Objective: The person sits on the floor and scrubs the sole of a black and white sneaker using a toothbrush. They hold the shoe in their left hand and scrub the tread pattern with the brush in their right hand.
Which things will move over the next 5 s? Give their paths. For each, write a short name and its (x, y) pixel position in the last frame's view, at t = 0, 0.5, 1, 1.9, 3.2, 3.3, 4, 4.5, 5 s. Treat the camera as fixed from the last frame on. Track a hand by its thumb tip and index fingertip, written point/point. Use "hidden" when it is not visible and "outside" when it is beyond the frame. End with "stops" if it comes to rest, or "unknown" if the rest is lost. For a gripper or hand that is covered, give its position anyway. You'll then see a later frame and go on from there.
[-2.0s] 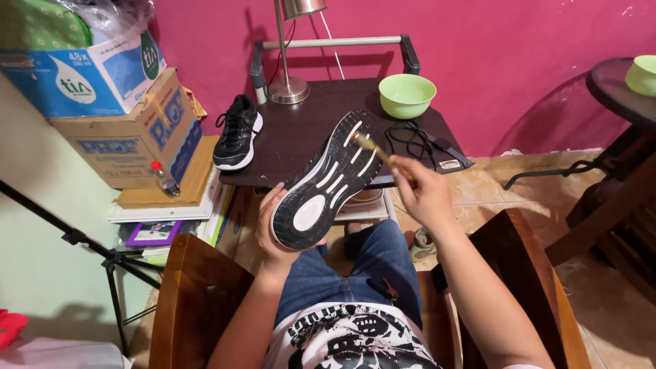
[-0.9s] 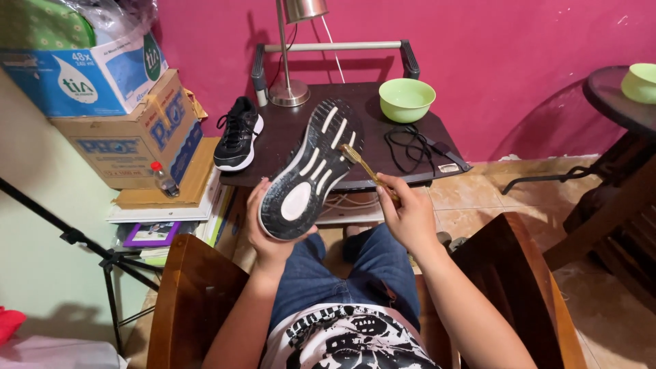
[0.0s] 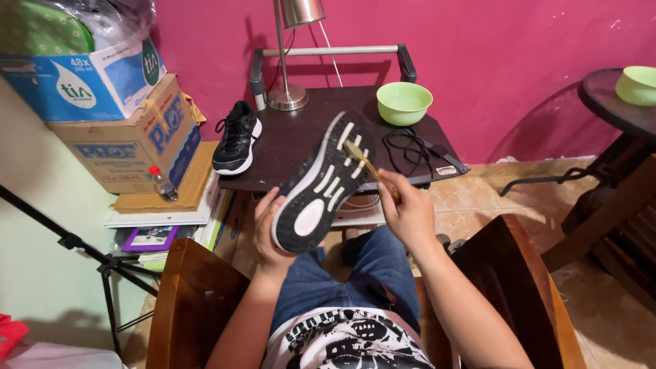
yellow toothbrush: (370, 167) (373, 155) (378, 146) (385, 151) (426, 136) (406, 142) (354, 181) (355, 180) (333, 202)
left hand: (309, 231)/(280, 204) (316, 234)/(283, 205) (317, 234)/(280, 205) (322, 242)/(267, 200) (326, 256)/(277, 199) (329, 252)/(273, 202) (327, 234)/(278, 195) (328, 230)/(282, 192) (327, 224)/(282, 189)
right hand: (379, 187)/(377, 172) (380, 176)/(378, 161) (383, 167)/(381, 154) (395, 172)/(392, 158) (434, 159)/(432, 148) (416, 169)/(412, 157) (362, 197)/(357, 184) (360, 200)/(355, 186) (349, 221)/(344, 208)

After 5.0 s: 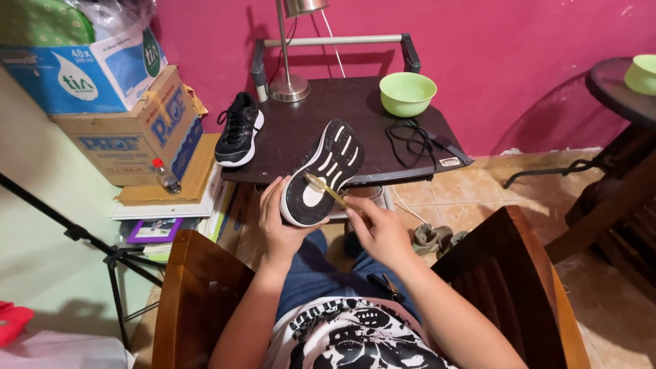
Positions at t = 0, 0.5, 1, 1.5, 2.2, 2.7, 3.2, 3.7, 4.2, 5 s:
black and white sneaker: (323, 174) (325, 177) (330, 183) (335, 183) (338, 184) (344, 187) (338, 185) (363, 194) (365, 191) (344, 228)
yellow toothbrush: (335, 197) (351, 186) (341, 192) (331, 209) (364, 175) (378, 175) (358, 182) (430, 134) (446, 157) (413, 181)
left hand: (329, 218)/(284, 183) (332, 221)/(290, 186) (336, 224)/(295, 187) (337, 226)/(297, 187) (341, 234)/(298, 191) (342, 239)/(301, 194) (338, 236)/(294, 194) (350, 248)/(308, 191) (324, 237)/(310, 169) (306, 284)/(298, 214)
right hand: (351, 215)/(346, 202) (360, 209)/(356, 199) (352, 210)/(347, 198) (345, 224)/(338, 209) (368, 193)/(364, 180) (384, 195)/(380, 180) (365, 202)/(360, 189) (433, 147)/(426, 156) (445, 173)/(438, 175) (417, 198)/(413, 203)

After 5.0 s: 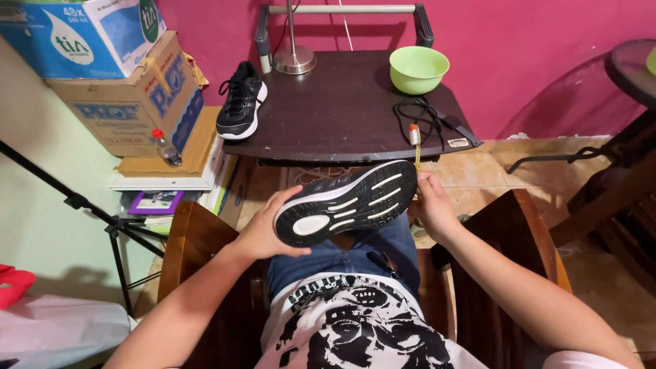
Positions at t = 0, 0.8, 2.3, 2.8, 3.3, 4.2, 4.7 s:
black and white sneaker: (345, 204) (346, 197) (342, 190) (335, 182) stops
yellow toothbrush: (418, 159) (425, 150) (423, 146) (399, 156) (376, 183) (355, 196) (330, 227)
left hand: (306, 259)/(300, 189) (305, 247)/(293, 184) (319, 251)/(294, 191) (320, 240)/(290, 183) (322, 241)/(295, 187) (329, 233)/(299, 183) (329, 233)/(299, 184)
right hand: (422, 176)/(417, 182) (427, 170)/(421, 171) (429, 169)/(431, 151) (405, 182)/(404, 169) (388, 194)/(386, 181) (362, 224)/(359, 211) (351, 241)/(344, 230)

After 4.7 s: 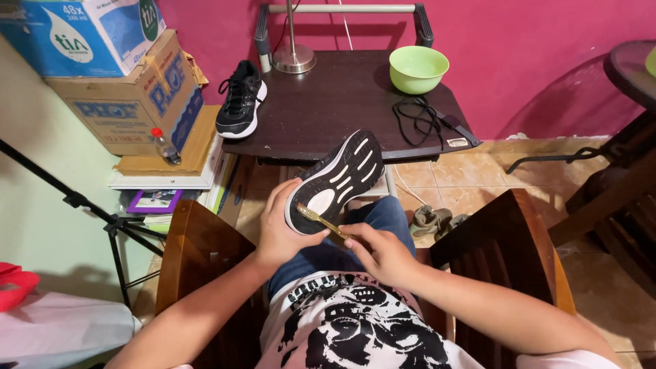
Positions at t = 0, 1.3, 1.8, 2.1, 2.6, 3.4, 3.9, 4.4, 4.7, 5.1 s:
black and white sneaker: (334, 182) (325, 178) (327, 183) (341, 192) (339, 188) (338, 191) (347, 202) (342, 194) (343, 197) (336, 188)
yellow toothbrush: (330, 227) (337, 218) (357, 194) (352, 205) (365, 192) (354, 203) (356, 208) (365, 204) (357, 211) (347, 217)
left hand: (329, 233)/(299, 184) (322, 224)/(293, 178) (320, 231)/(296, 182) (331, 242)/(311, 190) (327, 240)/(305, 187) (326, 242)/(306, 190) (333, 253)/(318, 198) (329, 243)/(313, 190) (330, 247)/(315, 194) (328, 236)/(306, 186)
right hand: (351, 241)/(344, 230) (357, 234)/(349, 222) (377, 203)/(367, 195) (377, 202)/(366, 200) (388, 195)/(376, 191) (377, 201)/(367, 201) (378, 207)/(371, 206) (386, 203)/(378, 200) (382, 208)/(371, 206) (363, 222)/(352, 215)

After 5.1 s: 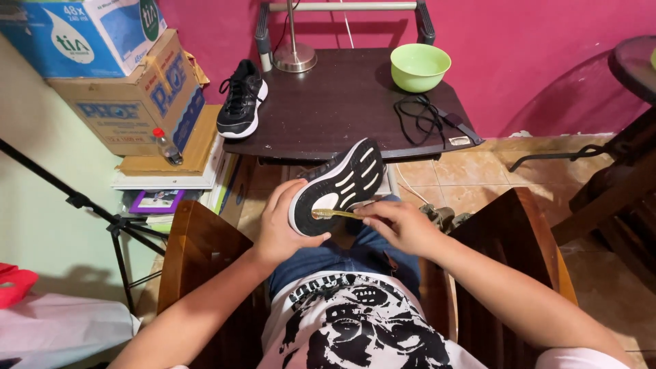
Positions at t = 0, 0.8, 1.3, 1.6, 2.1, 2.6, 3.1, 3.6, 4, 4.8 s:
black and white sneaker: (336, 187) (346, 197) (344, 191) (341, 187) (336, 187) (338, 184) (335, 180) (338, 182) (343, 192) (337, 187)
yellow toothbrush: (347, 215) (370, 202) (372, 191) (362, 193) (360, 198) (365, 190) (364, 187) (354, 196) (350, 205) (357, 206)
left hand: (329, 235)/(306, 185) (333, 248)/(318, 193) (332, 242)/(313, 186) (328, 236)/(308, 183) (325, 235)/(305, 181) (327, 236)/(305, 181) (326, 232)/(301, 178) (328, 234)/(304, 180) stops
right hand: (364, 220)/(352, 214) (391, 198)/(381, 197) (396, 185)/(385, 185) (388, 187)/(377, 188) (384, 191)/(382, 194) (388, 195)/(376, 188) (390, 188)/(381, 186) (384, 196)/(370, 193) (379, 204)/(365, 201) (382, 204)/(370, 199)

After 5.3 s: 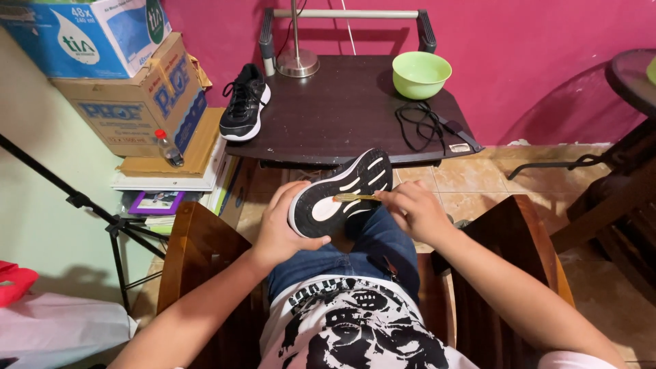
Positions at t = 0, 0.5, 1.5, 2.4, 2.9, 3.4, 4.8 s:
black and white sneaker: (341, 192) (341, 190) (338, 187) (342, 191) (341, 192) (340, 190) (332, 181)
yellow toothbrush: (366, 198) (351, 205) (365, 199) (361, 199) (362, 200) (361, 196) (364, 194)
left hand: (327, 239)/(308, 186) (328, 239)/(307, 186) (327, 237)/(306, 184) (329, 239)/(308, 186) (329, 240)/(308, 188) (327, 237)/(306, 185) (320, 233)/(292, 180)
right hand: (387, 204)/(376, 198) (376, 216)/(365, 209) (386, 206)/(375, 201) (383, 207)/(373, 199) (382, 209)/(374, 201) (381, 210)/(368, 198) (375, 211)/(366, 196)

